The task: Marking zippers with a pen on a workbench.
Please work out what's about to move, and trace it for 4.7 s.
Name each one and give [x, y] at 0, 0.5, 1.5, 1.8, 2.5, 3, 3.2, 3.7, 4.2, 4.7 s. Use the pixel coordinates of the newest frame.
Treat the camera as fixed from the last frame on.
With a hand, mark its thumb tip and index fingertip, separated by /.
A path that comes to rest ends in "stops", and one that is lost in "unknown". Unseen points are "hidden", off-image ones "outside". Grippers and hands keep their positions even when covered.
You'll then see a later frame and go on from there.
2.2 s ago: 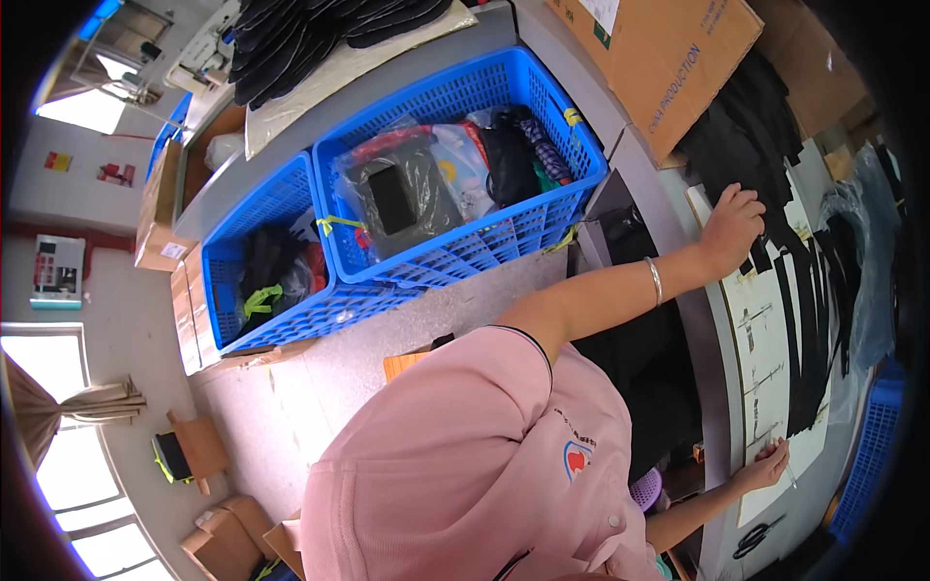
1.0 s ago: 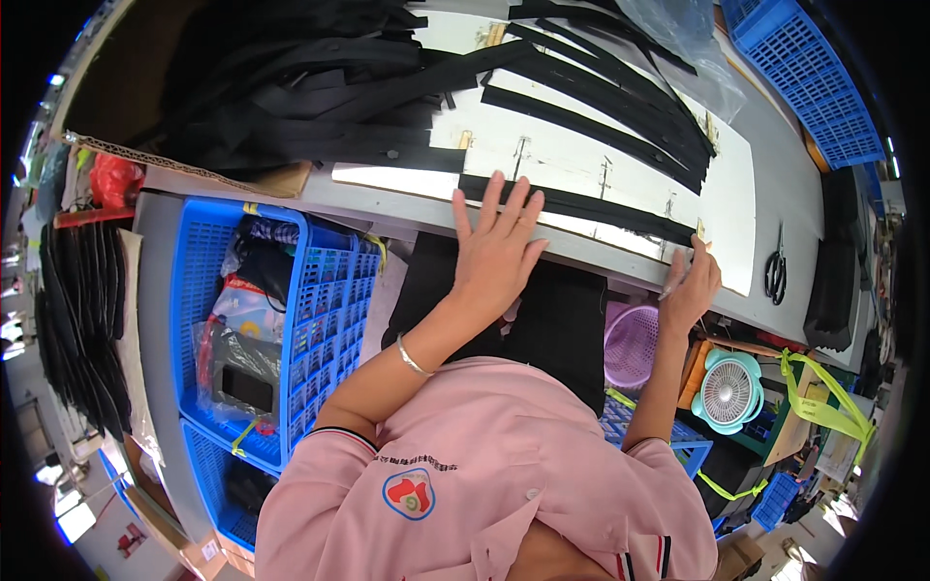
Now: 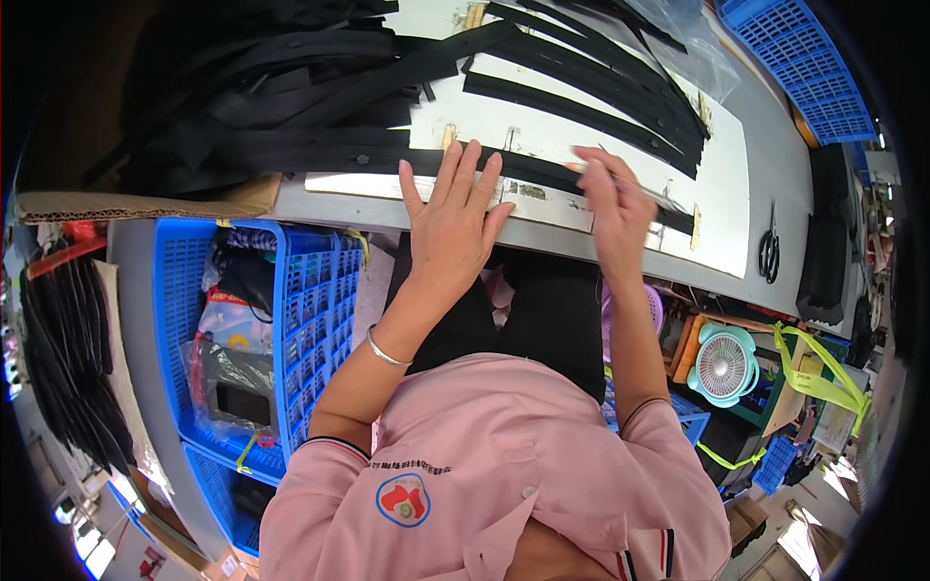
clear marking pen: [639, 190] [568, 150] [636, 171] [648, 174] [631, 173] [714, 212] [705, 211] [691, 208] [691, 214] [703, 225]
black zipper: [564, 177] [573, 181] [563, 181] [567, 184] [575, 186] [578, 189] [582, 190] [568, 190] [565, 189] [578, 190]
left hand: [507, 207]/[496, 162] [510, 208]/[496, 163] [501, 209]/[491, 165] [520, 213]/[512, 161] [567, 232]/[566, 187] [560, 231]/[562, 185] [567, 229]/[569, 185] [645, 220]/[646, 207] [644, 218]/[645, 207] [610, 181]/[616, 159]
right hand: [593, 165]/[585, 151] [521, 146]/[520, 143] [597, 156]/[584, 160] [614, 163]/[602, 170] [599, 174]/[594, 183] [680, 196]/[667, 202] [680, 195]/[667, 198] [671, 191]/[658, 194] [666, 204]/[657, 210] [675, 211]/[664, 219]

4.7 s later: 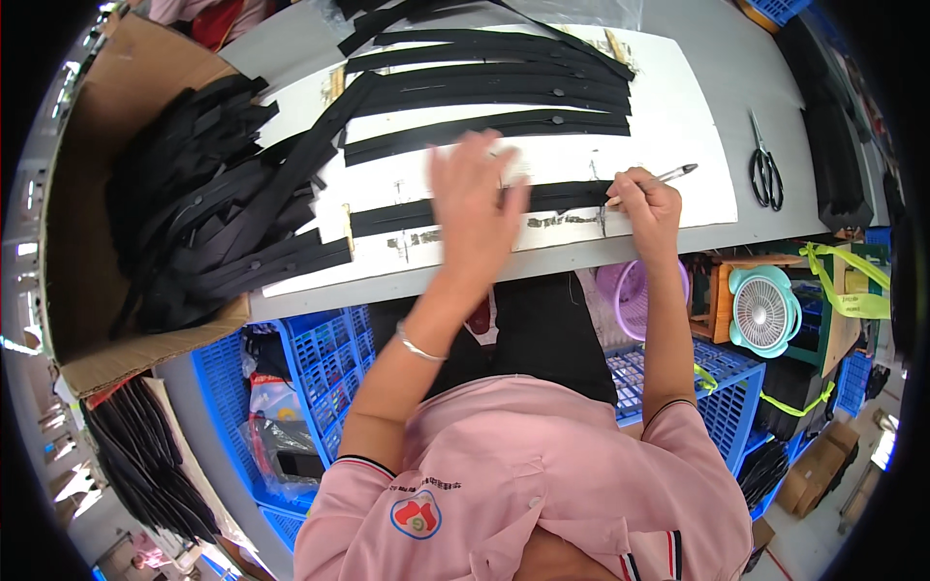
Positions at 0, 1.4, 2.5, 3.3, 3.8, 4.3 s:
clear marking pen: [657, 180] [598, 256] [472, 176] [453, 185] [446, 189] [546, 165]
black zipper: [501, 200] [501, 108] stops
left hand: [522, 182]/[515, 156] [497, 200]/[497, 180] [428, 266]/[401, 226] [430, 265]/[401, 223] [427, 268]/[397, 226] [421, 268]/[397, 224]
right hand: [616, 178]/[609, 192] [578, 222]/[588, 188] [423, 192]/[419, 187] [415, 196]/[421, 193] [415, 217]/[424, 222] [508, 170]/[507, 179]

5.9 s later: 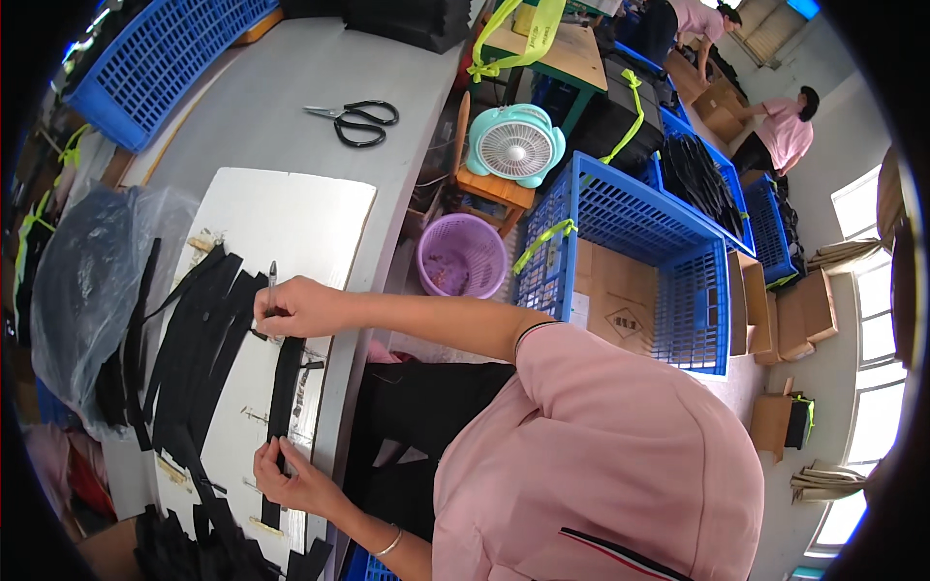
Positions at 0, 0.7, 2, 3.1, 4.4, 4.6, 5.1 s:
clear marking pen: [272, 295] [290, 285] [290, 299] [349, 318] [256, 436] [254, 452] [259, 456]
black zipper: [283, 399] [291, 427] [291, 422] [227, 379] stops
black zipper: [218, 516] [218, 516] [218, 516] [277, 446] [278, 433] [278, 439] [278, 441]
left hand: [281, 443]/[275, 445] [300, 360]/[290, 359] [299, 358]/[284, 354] [307, 409]/[288, 398] [321, 487]/[274, 502] stops
right hand: [260, 334]/[268, 331] [275, 327]/[282, 327] [289, 334]/[297, 333] [287, 322]/[278, 311] [254, 469]/[255, 466] [256, 480]/[265, 474] [264, 482]/[272, 473]

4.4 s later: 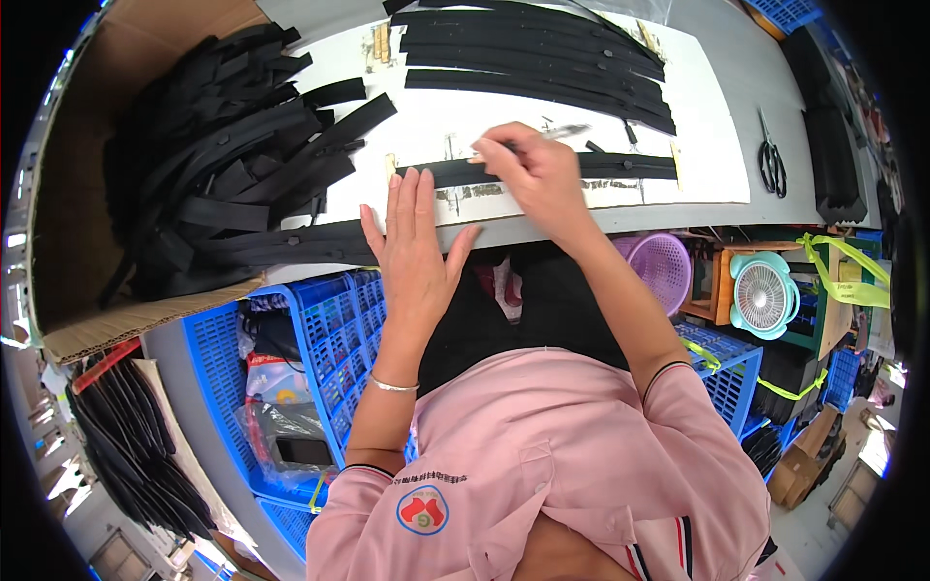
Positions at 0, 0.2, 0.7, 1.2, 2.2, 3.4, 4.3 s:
clear marking pen: [535, 141] [493, 139] [486, 146] [436, 135] hidden [576, 142] [631, 151]
black zipper: [538, 166] [533, 167] [533, 167] [522, 157] [512, 131] [539, 169] [538, 168]
left hand: [470, 229]/[428, 178] [472, 229]/[432, 178] [470, 230]/[431, 179] [436, 218]/[405, 172] [476, 161]/[467, 138] [524, 180]/[534, 164] [518, 179]/[529, 164]
right hand: [487, 145]/[480, 144] [456, 149]/[459, 158] [454, 160]/[460, 166] [408, 167]/[410, 166] [524, 148]/[523, 146] [550, 145]/[552, 146] [596, 162]/[588, 165]

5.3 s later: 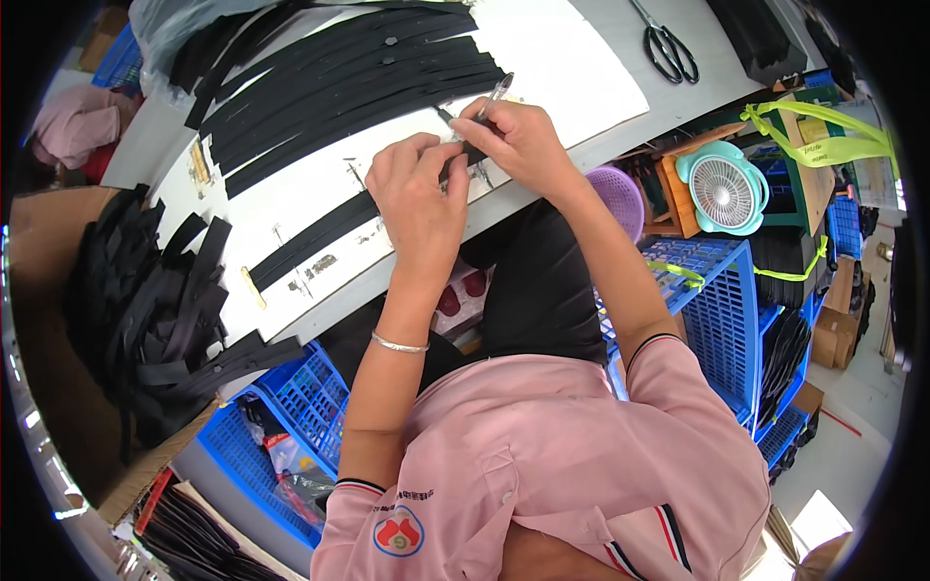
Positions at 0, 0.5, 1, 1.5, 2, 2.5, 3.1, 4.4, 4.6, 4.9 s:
clear marking pen: [491, 102] [495, 107] [472, 92] [491, 78] [533, 89] [524, 89] [514, 120] [545, 193] [520, 179] [334, 188]
black zipper: [375, 203] [371, 196] [354, 148] [339, 100] stops
black zipper: [215, 375] [215, 375] [214, 376] [213, 377] [212, 378] [195, 347] [239, 303] [345, 218] [334, 224] [327, 230]
left hand: [459, 163]/[457, 153] [460, 157]/[453, 148] [391, 120]/[410, 86] [309, 247]/[305, 211] [259, 368]/[247, 342] [227, 317]/[222, 314] [303, 250]/[299, 252] [333, 279]/[299, 245] [335, 280]/[296, 246] [335, 277]/[281, 248]
right hand: [460, 127]/[469, 129] [465, 141]/[473, 142] [451, 128]/[456, 128] [461, 118]/[457, 116] [487, 107]/[485, 112] [477, 113]/[476, 116] [469, 124]/[462, 110] [522, 154]/[513, 124] [467, 163]/[458, 141] [295, 226]/[298, 220]

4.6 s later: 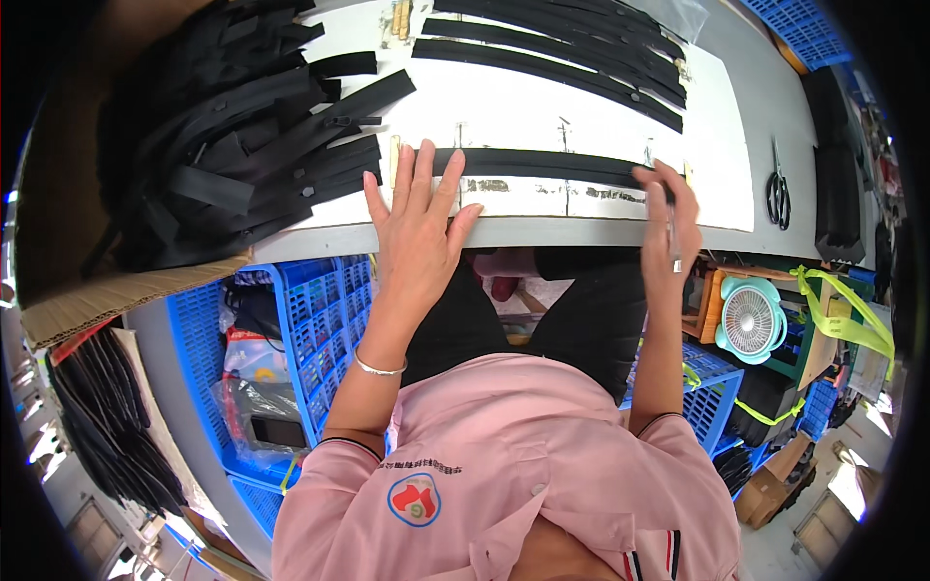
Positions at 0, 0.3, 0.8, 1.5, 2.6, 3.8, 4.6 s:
clear marking pen: [673, 225] [550, 135] [509, 136] [512, 141] [608, 149] [681, 157] [665, 144]
left hand: [471, 210]/[459, 156] [476, 207]/[444, 149] [480, 208]/[446, 152] [475, 210]/[444, 154] [550, 221]/[541, 172] [625, 191]/[624, 171] [626, 174]/[624, 163]
right hand: [642, 189]/[644, 169] [492, 139]/[486, 136] [469, 143]/[469, 142] [478, 156]/[473, 162] [569, 143]/[569, 153] [652, 148]/[641, 157] [639, 154]/[633, 158]

